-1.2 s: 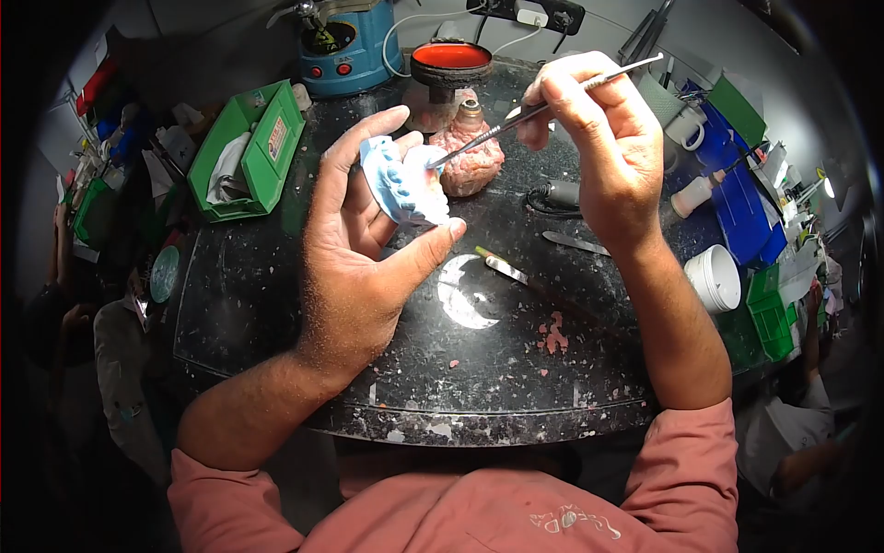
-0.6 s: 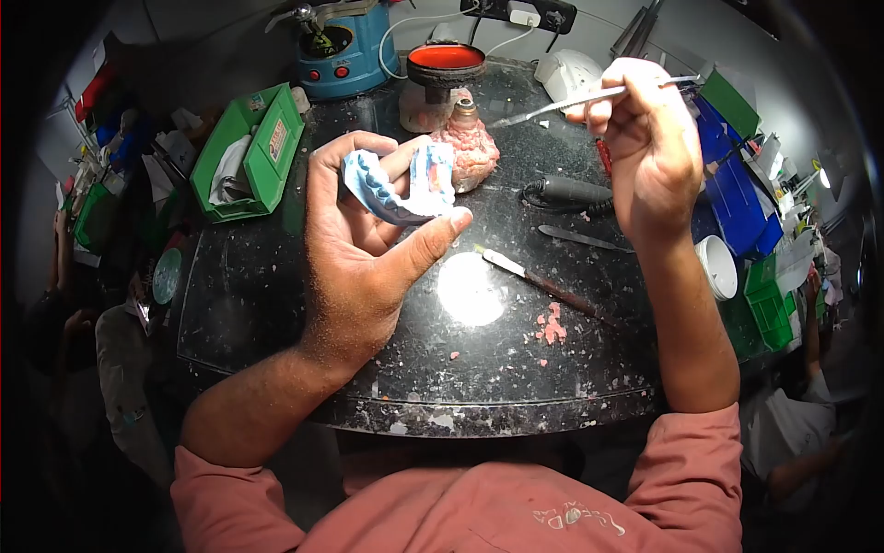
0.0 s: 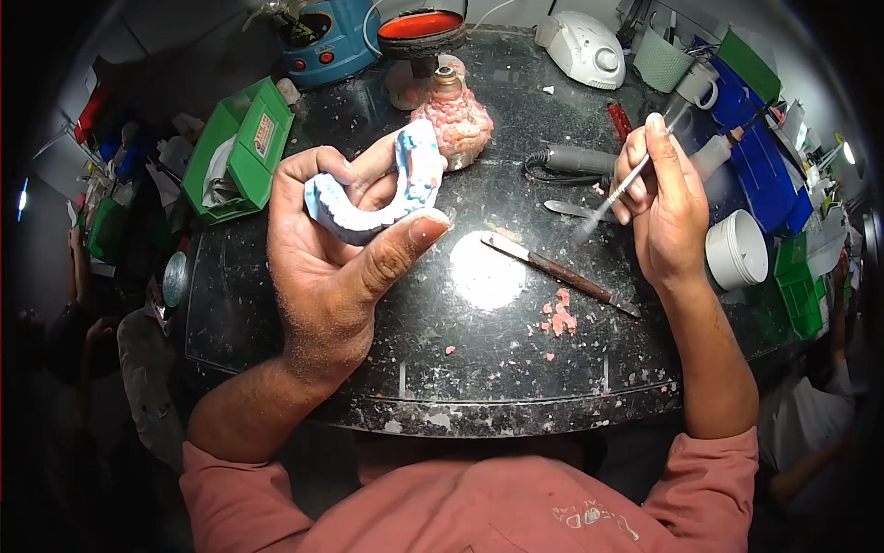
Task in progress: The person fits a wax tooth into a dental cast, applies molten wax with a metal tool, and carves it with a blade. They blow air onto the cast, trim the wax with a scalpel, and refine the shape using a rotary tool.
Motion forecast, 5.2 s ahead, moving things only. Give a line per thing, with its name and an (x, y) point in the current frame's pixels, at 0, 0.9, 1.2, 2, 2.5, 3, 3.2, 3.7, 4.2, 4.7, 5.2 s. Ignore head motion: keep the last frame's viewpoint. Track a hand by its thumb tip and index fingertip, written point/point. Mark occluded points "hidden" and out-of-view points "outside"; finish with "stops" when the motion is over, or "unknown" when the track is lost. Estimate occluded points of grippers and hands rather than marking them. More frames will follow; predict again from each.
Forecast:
blue dental cast with wax teeth: (384, 194) (395, 183) (386, 192) (390, 218) (391, 254) (428, 274) (439, 301) (442, 317) stops
thin metal wax tool: (633, 176) (587, 241) stops
gray rotary handpiece: (581, 162) (581, 162) (581, 162) (604, 80) (711, 132) (532, 335) (509, 358) stops
left hand: (438, 226)/(353, 156) (366, 171)/(388, 135) (335, 179)/(392, 133) (328, 156)/(467, 185) (331, 169)/(474, 241) (398, 224)/(470, 236) (448, 298)/(469, 250) (456, 311)/(467, 258) (461, 315)/(461, 251) (461, 320)/(461, 255) (464, 325)/(461, 254)
right hand: (662, 127)/(636, 158) (620, 167)/(616, 153) (622, 175)/(622, 154) (604, 124)/(625, 108) (725, 111)/(706, 134) (529, 380)/(538, 290) (511, 403)/(521, 334) (503, 414)/(505, 348) (500, 407)/(501, 342) stops

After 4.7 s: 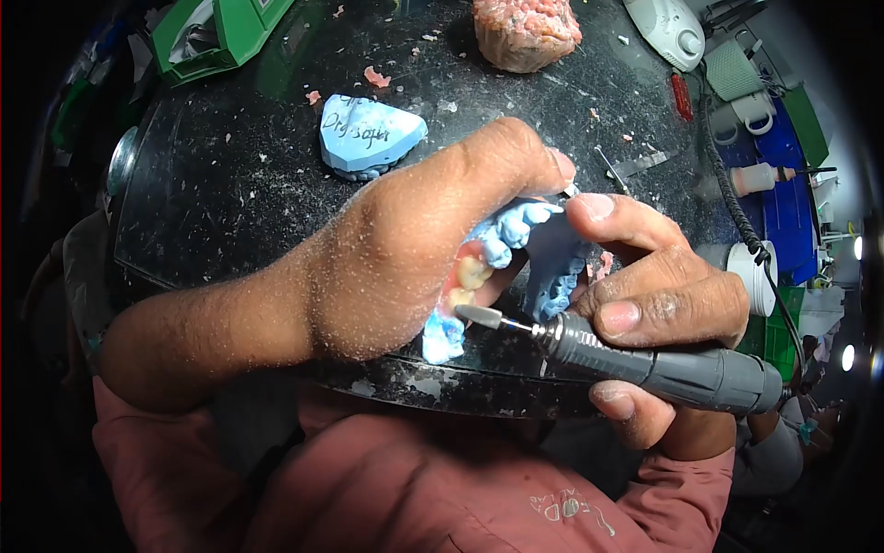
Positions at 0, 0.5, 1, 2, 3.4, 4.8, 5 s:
blue dental cast with wax teeth: (504, 261) (503, 261) (504, 263) (504, 262) (505, 260) (579, 75) (576, 50)
gray rotary handpiece: (660, 366) (662, 367) (666, 368) (667, 366) (664, 378) (721, 152) (717, 146)
left hand: (508, 264)/(565, 171) (513, 273)/(567, 171) (509, 270)/(572, 175) (507, 268)/(560, 186) (497, 279)/(547, 198) outside/(576, 22) (546, 5)/outside
right hand: (584, 415)/(614, 330) (580, 414)/(614, 329) (586, 420)/(618, 333) (593, 423)/(646, 326) (578, 425)/(627, 340) (708, 170)/(711, 197) (705, 167)/(708, 194)

